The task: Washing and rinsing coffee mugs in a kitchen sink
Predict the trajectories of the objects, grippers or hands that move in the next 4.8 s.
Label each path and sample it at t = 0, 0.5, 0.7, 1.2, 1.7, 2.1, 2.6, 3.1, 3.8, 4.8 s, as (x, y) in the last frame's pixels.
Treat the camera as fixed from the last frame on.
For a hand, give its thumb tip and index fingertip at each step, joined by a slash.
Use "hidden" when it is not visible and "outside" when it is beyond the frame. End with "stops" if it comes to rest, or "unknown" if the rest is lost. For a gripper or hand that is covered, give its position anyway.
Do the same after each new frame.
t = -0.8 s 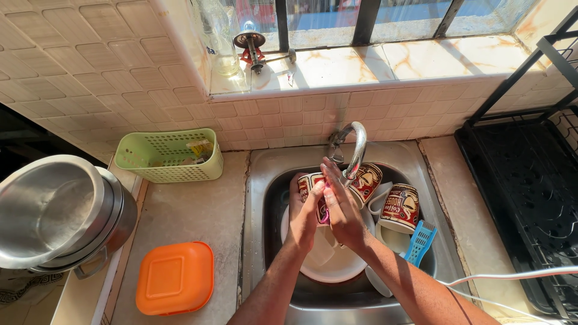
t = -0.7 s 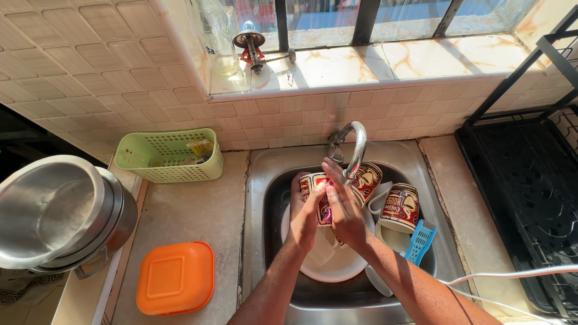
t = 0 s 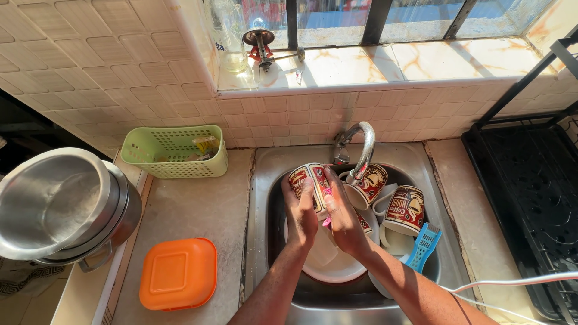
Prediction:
red and cream Coffee House mug: (311, 188) (331, 192) (335, 195) (328, 192) (334, 201) (338, 203) (324, 195) (334, 200) (334, 196) (316, 195)
pink scrubbing cloth: (328, 201) (348, 206) (354, 202) (339, 192) (343, 201) (356, 199) (350, 197) (344, 194) (348, 210) (329, 203)
left hand: (320, 177)/(303, 168) (341, 195)/(321, 164) (343, 197)/(328, 166) (327, 191)/(318, 169) (337, 195)/(331, 174) (328, 187)/(331, 169) (310, 187)/(308, 172) (326, 189)/(326, 172) (332, 187)/(300, 173) (320, 184)/(315, 176)
right hand: (329, 197)/(326, 171) (345, 191)/(342, 182) (339, 182)/(328, 173) (337, 189)/(337, 170) (342, 185)/(342, 168) (355, 175)/(341, 178) (346, 187)/(342, 172) (334, 186)/(341, 169) (343, 179)/(347, 175) (325, 200)/(325, 172)

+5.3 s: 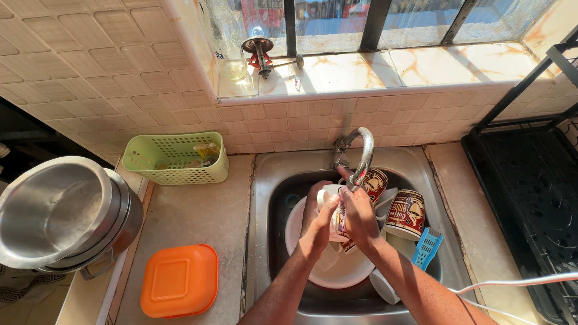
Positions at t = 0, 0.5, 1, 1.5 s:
left hand: (337, 198)/(330, 183) (329, 187)/(320, 180) (330, 192)/(323, 184) (338, 204)/(334, 191)
right hand: (338, 185)/(339, 171) (347, 197)/(341, 194) (338, 205)/(333, 170) (352, 182)/(328, 178)

